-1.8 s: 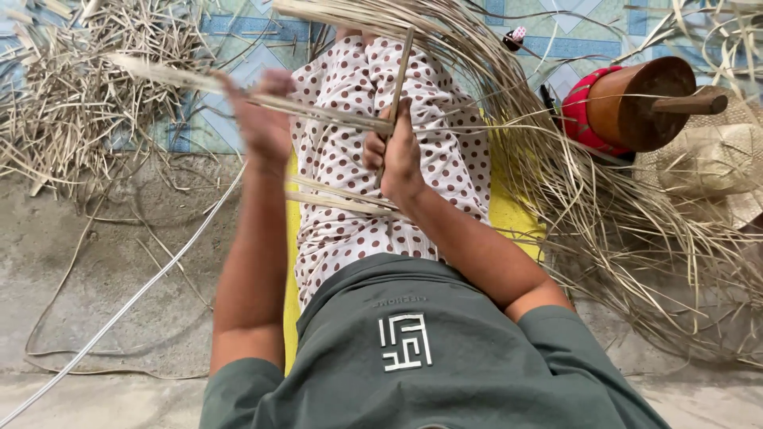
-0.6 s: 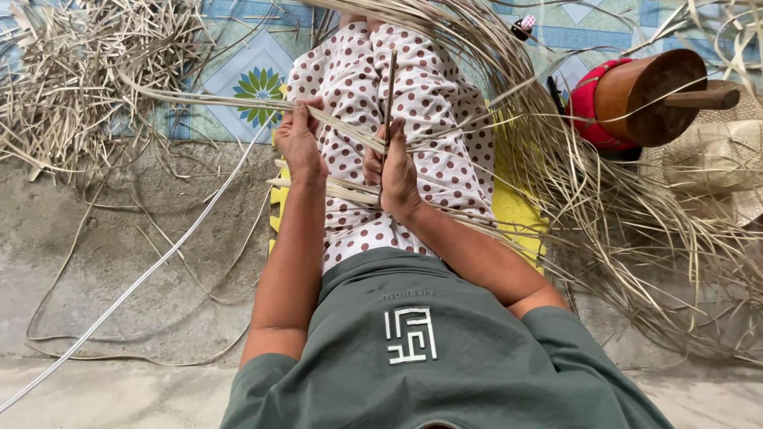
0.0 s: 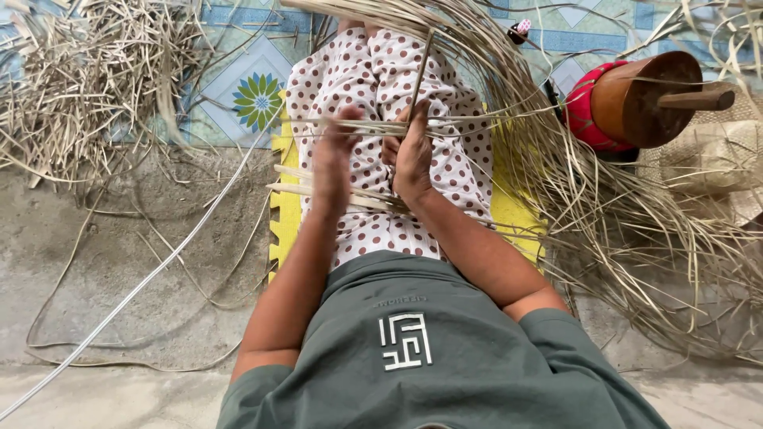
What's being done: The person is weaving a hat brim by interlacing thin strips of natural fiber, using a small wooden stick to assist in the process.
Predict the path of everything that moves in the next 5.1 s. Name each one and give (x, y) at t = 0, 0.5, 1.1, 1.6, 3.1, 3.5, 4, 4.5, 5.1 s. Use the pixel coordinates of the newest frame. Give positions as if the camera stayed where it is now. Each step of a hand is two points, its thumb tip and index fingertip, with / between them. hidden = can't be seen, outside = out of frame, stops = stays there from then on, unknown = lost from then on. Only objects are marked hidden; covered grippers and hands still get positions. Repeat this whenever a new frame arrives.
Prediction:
flat wooden stick: (415, 98) (384, 106) (376, 127) (410, 100) (380, 130) (415, 111) (354, 107) (353, 119) (364, 141)
small bunch of thin fiber strips: (370, 126) (366, 130) (348, 139) (358, 123) (324, 141) (340, 114) (349, 129) (334, 128) (318, 134)
left hand: (328, 115)/(356, 105) (370, 117)/(388, 127) (309, 109)/(330, 111) (292, 118)/(333, 106) (244, 116)/(260, 114) (266, 121)/(277, 114) (329, 125)/(344, 120) (335, 122)/(347, 127) (280, 115)/(292, 115)
right hand: (433, 102)/(401, 137) (380, 139)/(398, 111) (396, 126)/(377, 170) (427, 102)/(398, 138) (397, 126)/(380, 166) (435, 98)/(399, 124) (360, 119)/(345, 132) (353, 132)/(350, 150) (377, 155)/(384, 192)

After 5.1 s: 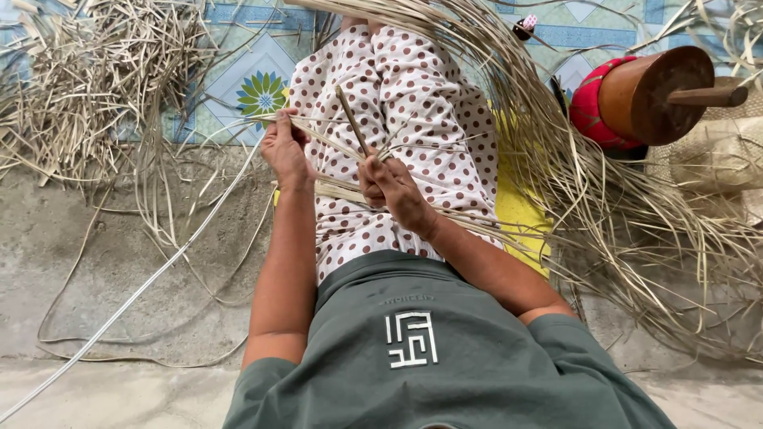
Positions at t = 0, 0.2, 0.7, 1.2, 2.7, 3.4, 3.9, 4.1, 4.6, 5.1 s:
flat wooden stick: (361, 141) (371, 146) (395, 122) (374, 130) (407, 139) (671, 109) (338, 146) (348, 142) (383, 110) (429, 83)
small bunch of thin fiber strips: (316, 133) (310, 136) (311, 126) (312, 154) (347, 151) (226, 182) (345, 129) (365, 134) (365, 141) (379, 136)
left hand: (278, 114)/(291, 114) (258, 113)/(273, 112) (245, 121)/(282, 130) (371, 161)/(372, 155) (338, 148)/(344, 153) (205, 156)/(206, 153) (337, 143)/(345, 152) (351, 144)/(359, 154) (341, 164)/(347, 174) (328, 186)/(329, 192)
right hand: (374, 154)/(381, 191) (385, 153)/(388, 188) (404, 135)/(404, 169) (377, 146)/(378, 173) (418, 135)/(415, 172) (721, 131)/(637, 128) (354, 161)/(331, 128) (364, 158)/(342, 138) (393, 134)/(386, 98) (429, 103)/(435, 73)

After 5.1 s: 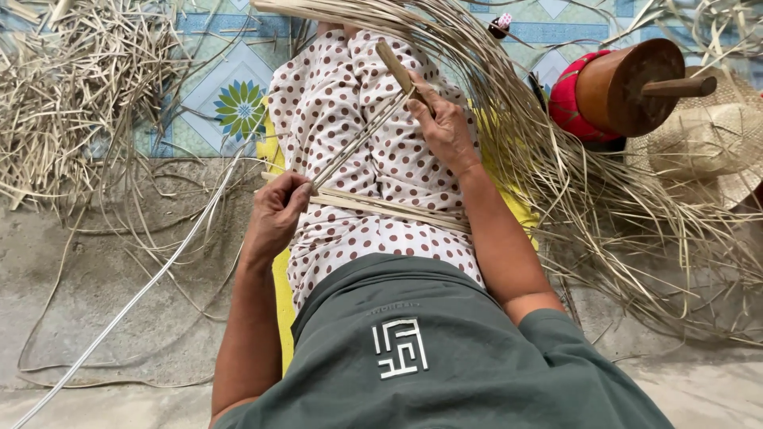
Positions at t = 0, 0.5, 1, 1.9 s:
flat wooden stick: (407, 83) (444, 59) (478, 87) (344, 145)
small bunch of thin fiber strips: (360, 138) (369, 141) (271, 154) (336, 166)
left hand: (311, 190)/(313, 196) (308, 201)/(307, 210) (264, 177)/(268, 179) (324, 175)/(325, 180)
right hand: (408, 104)/(412, 73) (443, 75)/(446, 47) (462, 77)/(454, 81) (354, 149)/(363, 175)

